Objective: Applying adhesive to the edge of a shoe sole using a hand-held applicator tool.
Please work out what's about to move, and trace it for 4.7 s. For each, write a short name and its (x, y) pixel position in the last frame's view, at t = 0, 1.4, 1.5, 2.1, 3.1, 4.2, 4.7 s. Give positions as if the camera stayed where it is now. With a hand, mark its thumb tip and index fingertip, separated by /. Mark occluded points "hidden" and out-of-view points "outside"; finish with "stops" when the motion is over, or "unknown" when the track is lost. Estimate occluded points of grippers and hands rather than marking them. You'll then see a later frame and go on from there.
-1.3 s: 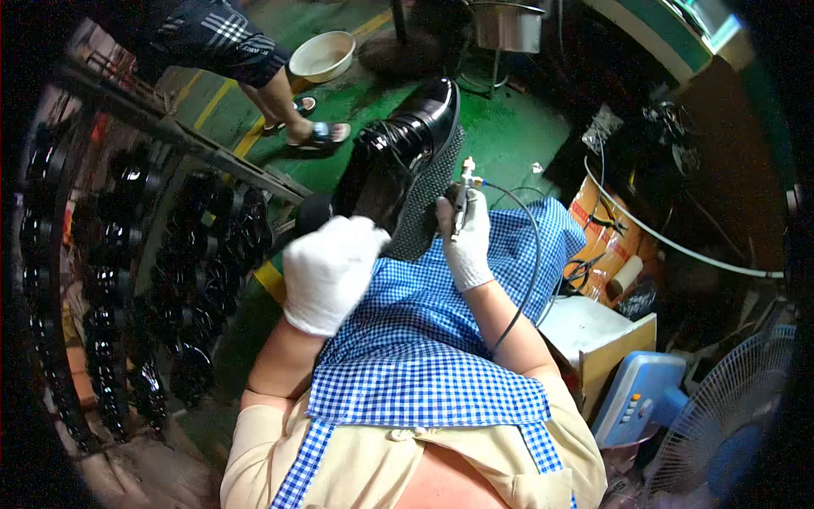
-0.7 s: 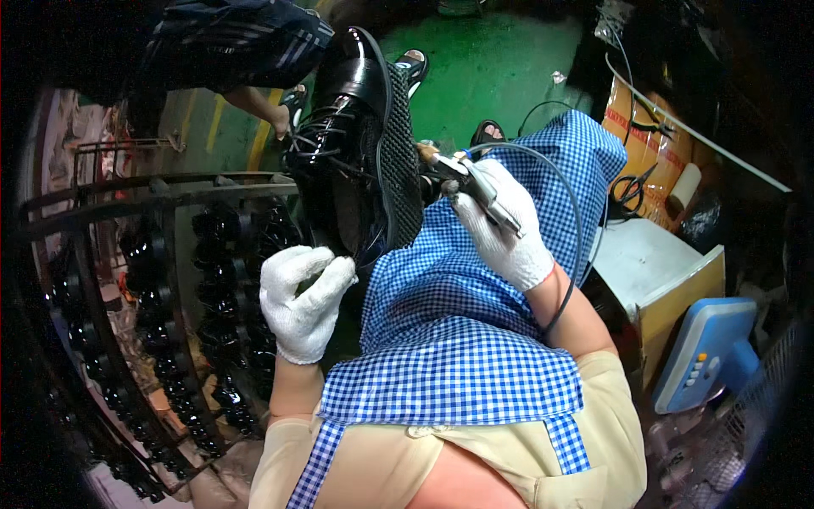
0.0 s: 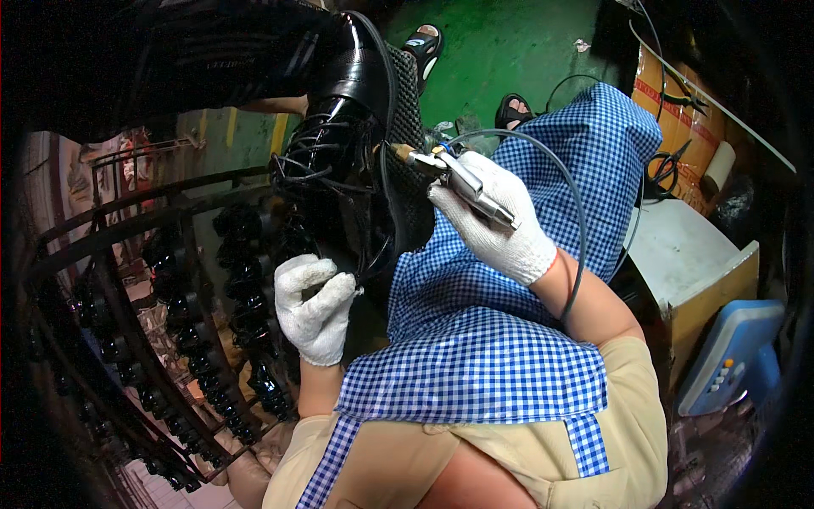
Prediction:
metal adhesive applicator with hose: (460, 181) (545, 197) (543, 187) (473, 177) (534, 272) (548, 112) (489, 119)
glossy black lace-up shoe: (341, 150) (448, 153) (448, 151) (357, 138) (399, 163) (433, 95) (360, 134)
textured swivel shoe platform: (404, 146) hidden hidden (408, 109) hidden hidden (396, 176)
left hand: (359, 287)/(353, 281) (455, 136)/(441, 107) (453, 115)/(431, 88) (260, 164)/(254, 155) (416, 252)/(452, 232) (465, 82)/(425, 43) (413, 41)/(354, 23)
right hand: (431, 199)/(431, 179) (513, 209)/(523, 203) (511, 197)/(521, 192) (448, 196)/(455, 178) (510, 289)/(524, 279) (516, 119)/(523, 111) (459, 135)/(467, 122)

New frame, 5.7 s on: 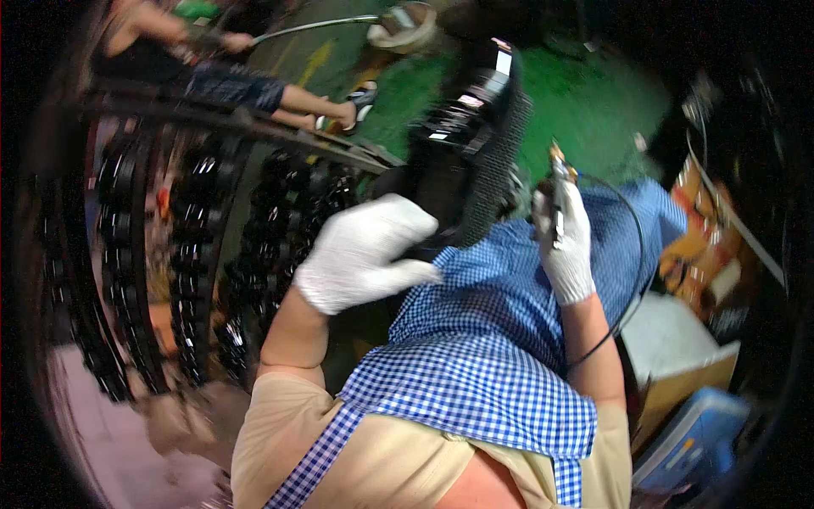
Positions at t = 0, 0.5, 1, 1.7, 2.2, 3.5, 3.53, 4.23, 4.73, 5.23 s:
metal adhesive applicator with hose: (557, 193) (580, 152) (592, 144) (632, 137) (616, 149) (555, 255) (555, 254) (537, 237) (526, 286) (548, 317)
glossy black lace-up shoe: (458, 140) (292, 308) (240, 323) (240, 308) (240, 308) hidden hidden hidden hidden hidden
glossy black lace-up shoe: hidden hidden (219, 339) (236, 326) (281, 358) (460, 167) (460, 165) (452, 173) (453, 175) (495, 182)
textured swivel shoe platform: (496, 165) (496, 165) (496, 165) (496, 165) (496, 165) hidden hidden hidden (492, 211) (520, 203)
left hand: (429, 248)/(422, 227) (319, 350)/(307, 347) (249, 331)/(246, 331) (242, 338)/(238, 337) (289, 357)/(294, 369) (385, 286)/(388, 273) (384, 288)/(389, 277) (389, 311)/(419, 303) (400, 300)/(432, 289) (452, 277)/(474, 265)
right hand: (532, 198)/(542, 184) (558, 153)/(571, 124) (570, 150)/(586, 119) (613, 142)/(625, 110) (597, 156)/(607, 125) (532, 262)/(535, 249) (530, 262)/(532, 250) (512, 245)/(523, 246) (499, 294)/(512, 293) (522, 325)/(534, 320)

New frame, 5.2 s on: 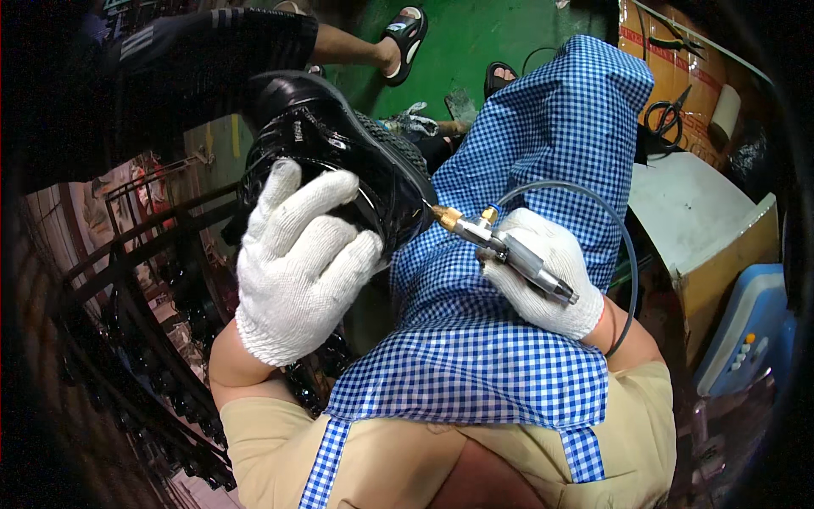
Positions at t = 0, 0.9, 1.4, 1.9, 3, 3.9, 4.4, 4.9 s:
metal adhesive applicator with hose: (506, 249) (448, 78) (397, 143) (447, 193) (539, 204) (450, 99) (446, 143) (435, 193)
glossy black lace-up shoe: (333, 159) (321, 120) (298, 127) (314, 155) (347, 150) (328, 151) (328, 150) (331, 132)
textured swivel shoe platform: (397, 150) (374, 121) (361, 147) (372, 131) (388, 87) hidden hidden hidden
left hand: (359, 265)/(363, 248) (322, 23)/(288, 31) (264, 37)/(244, 50) (351, 266)/(327, 230) (419, 182)/(393, 113) (361, 37)/(306, 28) (343, 30)/(292, 39) (323, 17)/(282, 31)
right hand: (477, 271)/(491, 259) (414, 99)/(420, 82) (376, 165)/(378, 144) (429, 218)/(434, 202) (504, 220)/(517, 207) (420, 119)/(425, 99) (419, 160)/(420, 132) (416, 209)/(424, 195)

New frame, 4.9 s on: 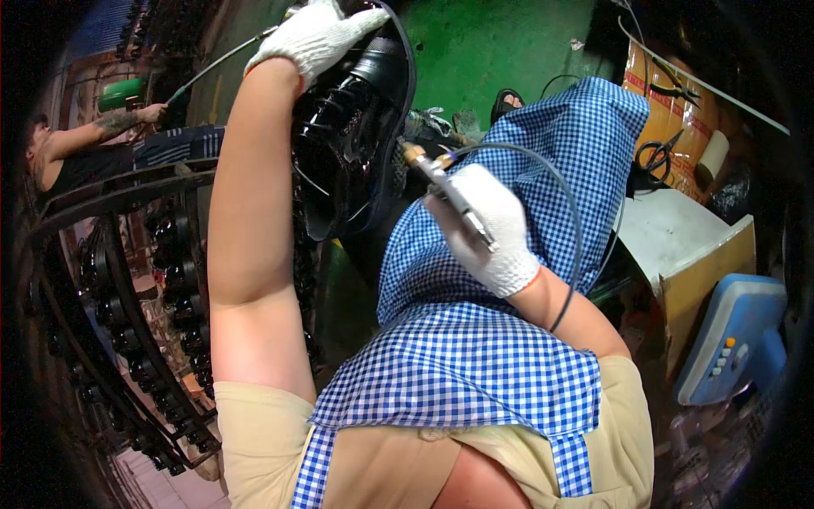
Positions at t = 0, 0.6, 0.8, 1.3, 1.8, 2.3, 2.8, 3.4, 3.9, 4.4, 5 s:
metal adhesive applicator with hose: (448, 191) (498, 97) (485, 78) (521, 52) (555, 32) (556, 68) (527, 116) (515, 174) (482, 158) (461, 172) (503, 255)
glossy black lace-up shoe: (354, 121) (329, 148) (279, 265) (272, 384) (258, 372) hidden hidden hidden hidden hidden hidden
glossy black lace-up shoe: hidden hidden hidden hidden hidden (296, 211) (311, 254) (350, 128) (341, 137) (345, 142) (359, 162)
textured swivel shoe platform: hidden (362, 122) (362, 122) (362, 122) (362, 122) (362, 122) (362, 122) (362, 122) (362, 122) (362, 122) (415, 147)
left hand: (376, 12)/(330, 17) (365, 249)/(343, 239) (328, 334)/(309, 334) (288, 388)/(288, 390) (261, 377)/(250, 379) (329, 223)/(306, 217) (310, 274)/(311, 269) (385, 253)/(370, 238) (357, 275)/(358, 267) (359, 283)/(361, 273) (364, 270)/(382, 250)
right hand: (427, 204)/(438, 190) (477, 97)/(478, 70) (463, 85)/(474, 51) (505, 56)/(509, 21) (535, 42)/(539, 7) (532, 90)/(550, 53) (500, 130)/(508, 110) (500, 198)/(504, 165) (453, 175)/(455, 162) (433, 191)/(443, 183) (475, 274)/(492, 269)

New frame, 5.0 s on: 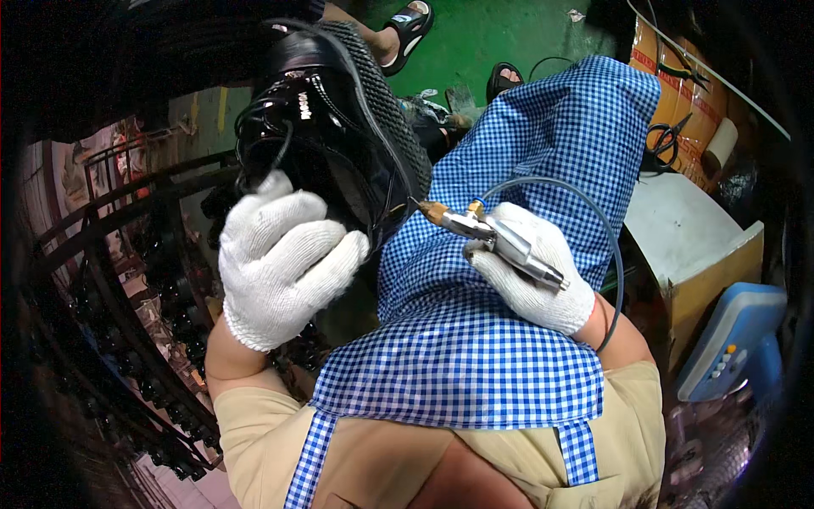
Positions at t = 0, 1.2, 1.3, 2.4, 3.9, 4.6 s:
metal adhesive applicator with hose: (496, 239) (439, 149) (437, 155) (543, 261) (440, 149) (523, 78)
glossy black lace-up shoe: (324, 143) (325, 117) (320, 119) (360, 136) (330, 105) (343, 89)
textured swivel shoe platform: (388, 121) (395, 77) (394, 79) (359, 63) (388, 110) (400, 86)
left hand: (338, 263)/(355, 242) outside (277, 9)/(257, 20) (385, 232)/(438, 169) (355, 2)/outside outside
right hand: (464, 262)/(483, 255) (409, 165)/(415, 140) (409, 171)/(416, 149) (509, 278)/(528, 266) (411, 163)/(414, 138) (488, 85)/(496, 74)

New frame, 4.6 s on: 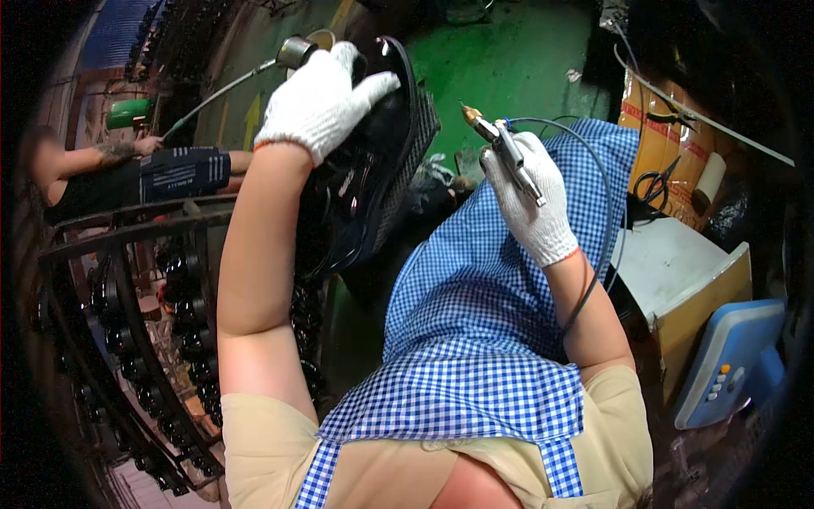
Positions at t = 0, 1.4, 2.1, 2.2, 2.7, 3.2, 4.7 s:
metal adhesive applicator with hose: (509, 153) (532, 141) (619, 129) (605, 129) (507, 156) (547, 177) (426, 194)
glossy black lace-up shoe: (362, 159) (353, 154) (317, 178) (298, 219) (318, 264) (281, 239) hidden
textured swivel shoe platform: (410, 159) (393, 161) stops
left hand: (388, 80)/(344, 60) (280, 159)/(270, 129) (315, 198)/(319, 227) (292, 263)/(299, 272) (309, 272)/(321, 267) (283, 237)/(280, 234) (358, 259)/(346, 250)
right hand: (480, 160)/(487, 150) (506, 146)/(511, 136) (592, 133)/(581, 122) (581, 133)/(569, 120) (482, 159)/(479, 138) (522, 182)/(523, 149) (399, 215)/(418, 195)

